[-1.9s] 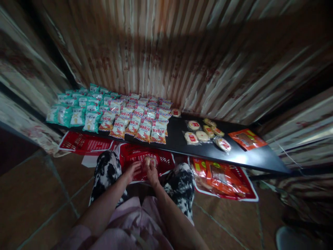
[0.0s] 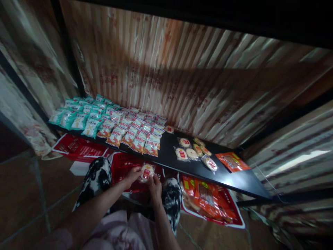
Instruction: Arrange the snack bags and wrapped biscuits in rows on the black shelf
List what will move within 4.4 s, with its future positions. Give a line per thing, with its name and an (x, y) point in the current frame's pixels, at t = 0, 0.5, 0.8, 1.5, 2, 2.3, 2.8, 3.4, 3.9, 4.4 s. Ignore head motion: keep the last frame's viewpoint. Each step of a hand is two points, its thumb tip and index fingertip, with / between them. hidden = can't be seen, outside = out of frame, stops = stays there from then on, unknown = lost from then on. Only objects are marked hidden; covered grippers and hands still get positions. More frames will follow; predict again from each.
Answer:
round wrapped biscuit with red label: (147, 172) (160, 163) (166, 156) (171, 145) (171, 141) (171, 138) (172, 134) (171, 132) stops
left hand: (145, 171)/(146, 170) (158, 163)/(158, 164) (165, 158)/(164, 155) (170, 149)/(168, 144) (170, 144)/(167, 139) (171, 142)/(168, 137) (172, 136)/(170, 133) (171, 136)/(169, 132) stops
right hand: (151, 175)/(148, 174) (165, 165)/(164, 163) (171, 159)/(169, 158) unknown

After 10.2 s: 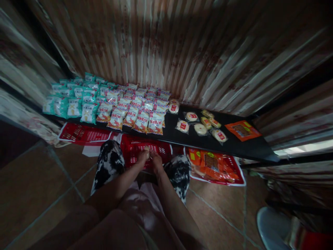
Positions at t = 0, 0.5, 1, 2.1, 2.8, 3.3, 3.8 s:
round wrapped biscuit with red label: (147, 151) (147, 151) (149, 151) (147, 151) (152, 149) (157, 153) (167, 148)
left hand: (148, 151)/(149, 153) (145, 149)/(147, 150) (146, 148)/(148, 150) (145, 148)/(148, 149) (149, 153)/(149, 153) (154, 155)/(152, 153) (160, 148)/(162, 145)
right hand: (151, 152)/(149, 150) (151, 153)/(151, 150) (153, 151)/(152, 150) (153, 155)/(150, 151) (153, 153)/(150, 152) (160, 156)/(160, 152) (173, 150)/(171, 148)

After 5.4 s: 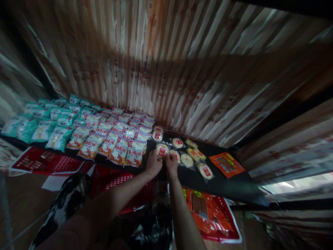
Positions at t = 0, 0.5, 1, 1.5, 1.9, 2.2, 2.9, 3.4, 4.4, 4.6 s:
round wrapped biscuit with red label: (162, 151) (159, 141) (158, 138) (158, 138) stops
left hand: (158, 158)/(159, 150) (157, 146)/(157, 142) (156, 143)/(156, 140) (158, 145)/(158, 140) (157, 151)/(158, 144) (160, 152)/(161, 142) (157, 150)/(157, 143) stops
right hand: (168, 153)/(165, 155) (163, 146)/(163, 143) (162, 144)/(161, 141) (161, 144)/(161, 140) (166, 141)/(166, 139) (168, 136)/(166, 135) (163, 132)/(162, 132) (161, 132)/(161, 131) (161, 136)/(160, 135) (160, 136)/(160, 135)

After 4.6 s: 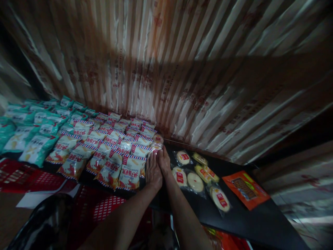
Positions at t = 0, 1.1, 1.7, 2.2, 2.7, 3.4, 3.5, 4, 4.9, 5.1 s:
left hand: (159, 167)/(159, 154) (156, 171)/(162, 161) (137, 174)/(137, 157) (127, 173)/(127, 156) (113, 172)/(111, 157) (82, 164)/(78, 151) (81, 164)/(78, 151) (84, 157)/(81, 146) unknown

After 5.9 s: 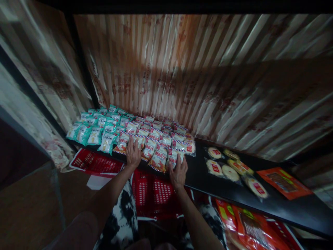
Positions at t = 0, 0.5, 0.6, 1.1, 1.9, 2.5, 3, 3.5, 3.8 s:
left hand: (140, 148)/(137, 140) (141, 147)/(139, 139) (141, 147)/(139, 139) (143, 149)/(139, 140) (142, 153)/(141, 144) (158, 170)/(160, 159) stops

